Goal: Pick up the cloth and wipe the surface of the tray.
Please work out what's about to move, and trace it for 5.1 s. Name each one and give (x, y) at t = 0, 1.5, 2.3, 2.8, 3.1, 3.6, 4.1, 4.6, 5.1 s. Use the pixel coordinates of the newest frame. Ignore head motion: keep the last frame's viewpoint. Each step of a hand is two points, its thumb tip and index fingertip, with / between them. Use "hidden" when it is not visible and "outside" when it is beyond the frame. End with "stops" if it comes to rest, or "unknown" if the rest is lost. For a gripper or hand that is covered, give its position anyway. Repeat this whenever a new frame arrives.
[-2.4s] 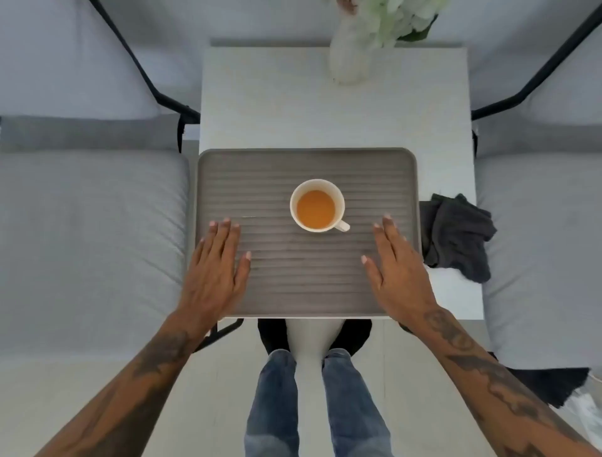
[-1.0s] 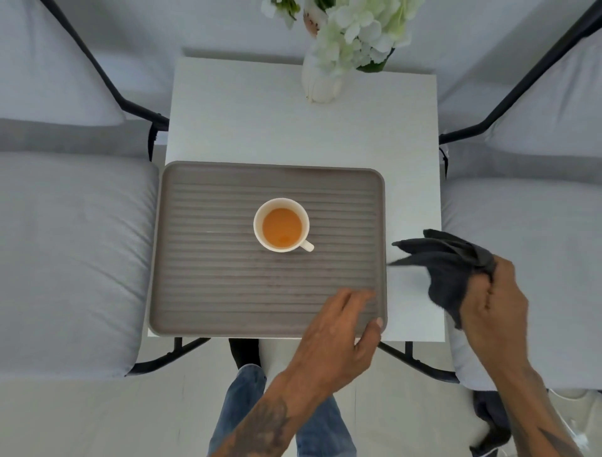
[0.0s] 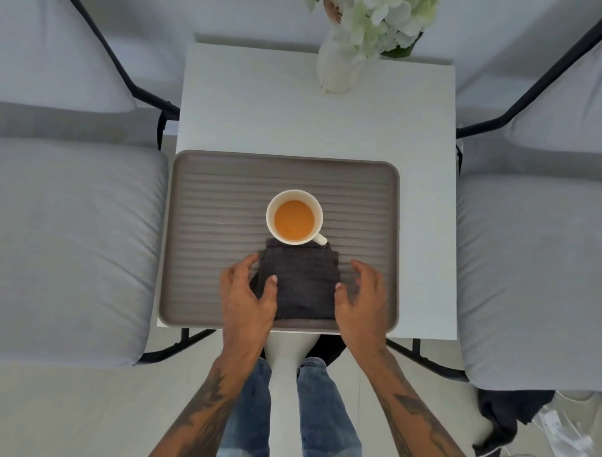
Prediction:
dark gray cloth: (299, 281) (293, 277) (282, 279) (282, 279) (289, 273) (231, 269) (344, 278) (266, 270) (248, 272)
white teacup: (294, 218) (220, 179) (214, 179) (199, 175) stops
left hand: (275, 277)/(259, 254) (230, 211)/(214, 149) (212, 210)/(207, 159) (193, 205)/(170, 155) (212, 294)/(207, 272) (227, 310)/(200, 272) (233, 305)/(198, 265) (235, 308)/(192, 258) (230, 311)/(195, 259)
right hand: (341, 285)/(349, 263) (290, 298)/(292, 271) (223, 195)/(227, 150) (225, 193)/(241, 158) (274, 304)/(278, 271) (225, 291)/(215, 270) (340, 297)/(331, 272) (277, 299)/(258, 281) (248, 303)/(228, 284)

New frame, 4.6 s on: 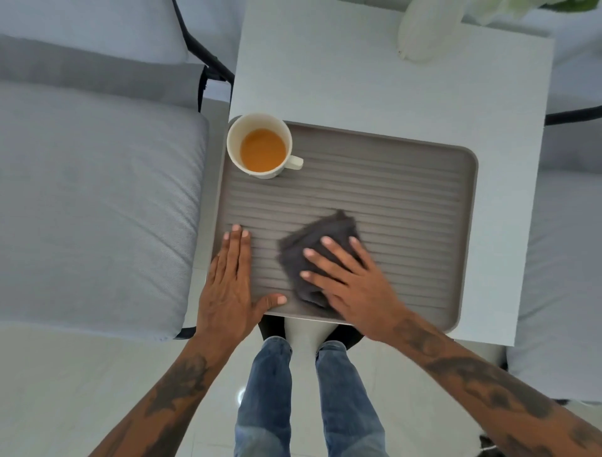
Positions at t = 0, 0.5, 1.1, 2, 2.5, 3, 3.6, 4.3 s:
dark gray cloth: (322, 256) (302, 257) (302, 259) (336, 260) (296, 241) (391, 268) (415, 270) (424, 254)
right hand: (330, 288)/(310, 267) (299, 289)/(279, 268) (300, 294)/(276, 274) (339, 294)/(320, 269) (286, 284)/(274, 255) (381, 296)/(366, 265) (410, 299)/(397, 269) (407, 279)/(400, 249)

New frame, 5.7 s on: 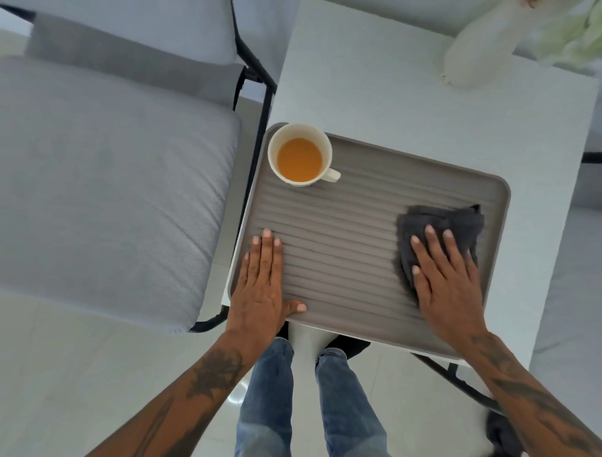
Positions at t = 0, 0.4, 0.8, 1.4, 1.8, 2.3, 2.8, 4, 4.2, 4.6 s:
dark gray cloth: (438, 247) (312, 223) (340, 229) (456, 255) (388, 191) (385, 193) (377, 213) (438, 294) (451, 289) (476, 312)
left hand: (306, 306)/(271, 245) (307, 308)/(272, 246) (306, 307)/(273, 244) (309, 301)/(275, 244) (307, 300)/(274, 244) (305, 303)/(275, 245) (304, 306)/(274, 246) (308, 300)/(274, 242) (311, 300)/(274, 242) (431, 285)/(403, 245)
right hand: (414, 265)/(416, 234) (306, 257)/(290, 227) (320, 261)/(306, 230) (426, 270)/(426, 241) (387, 216)/(382, 190) (353, 215)/(351, 187) (341, 245)/(340, 212) (410, 333)/(414, 293) (427, 312)/(418, 291) (485, 296)/(439, 267)

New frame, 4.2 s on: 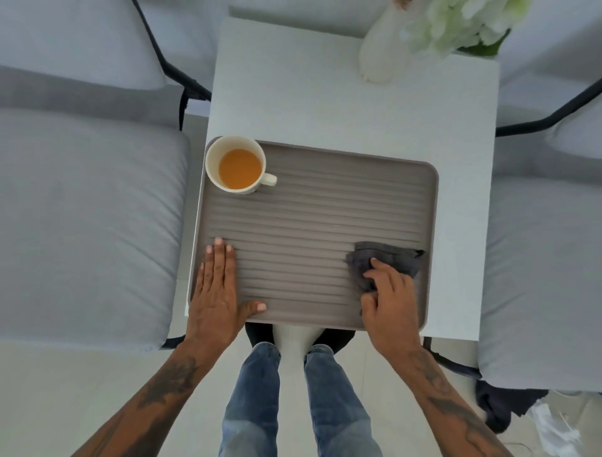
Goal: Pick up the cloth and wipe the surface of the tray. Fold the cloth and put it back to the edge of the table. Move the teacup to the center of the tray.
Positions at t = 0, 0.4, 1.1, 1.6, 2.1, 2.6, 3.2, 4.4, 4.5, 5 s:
dark gray cloth: (384, 266) (357, 274) (332, 271) (364, 296) (529, 207) (470, 242) stops
white teacup: (235, 165) (235, 165) (235, 165) (235, 165) (235, 165) (235, 165) (235, 165) (244, 165) (262, 172) (325, 239)
left hand: (268, 299)/(228, 250) (346, 263)/(331, 233) (307, 246)/(311, 237) (348, 310)/(342, 282) (509, 213)/(511, 201) (444, 278)/(438, 270) (292, 220)/(293, 207) (248, 204)/(238, 142) (262, 211)/(253, 146) (323, 274)/(316, 212)
right hand: (373, 292)/(365, 274) (392, 265)/(361, 247) (375, 272)/(380, 226) (420, 308)/(413, 262) (589, 227)/(588, 213) (500, 287)/(498, 273) (401, 234)/(397, 212) (257, 194)/(266, 152) (272, 201)/(281, 155) (334, 265)/(343, 224)

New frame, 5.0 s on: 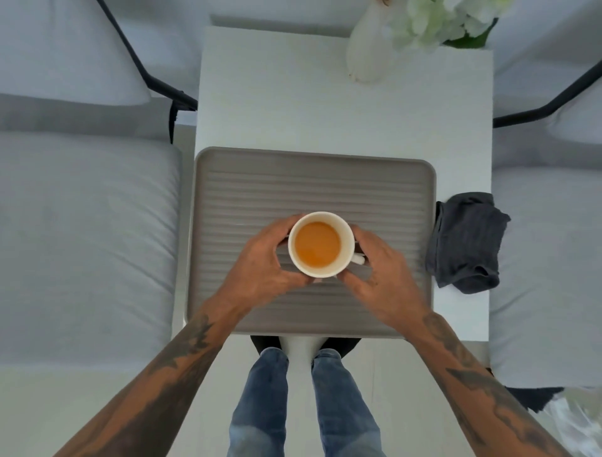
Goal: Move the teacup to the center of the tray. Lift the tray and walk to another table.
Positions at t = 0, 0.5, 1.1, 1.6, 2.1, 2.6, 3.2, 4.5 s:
left hand: (320, 283)/(310, 218) (322, 276)/(310, 219) (217, 255)/(215, 232) (207, 248)/(215, 232) (206, 248)/(212, 233) (204, 249)/(205, 233) (188, 242)/(196, 225) unknown
right hand: (331, 272)/(339, 229) (327, 269)/(336, 227) (435, 249)/(432, 237) (423, 253)/(426, 239) (434, 246)/(443, 234) (430, 252)/(426, 238) (431, 249)/(426, 234) unknown

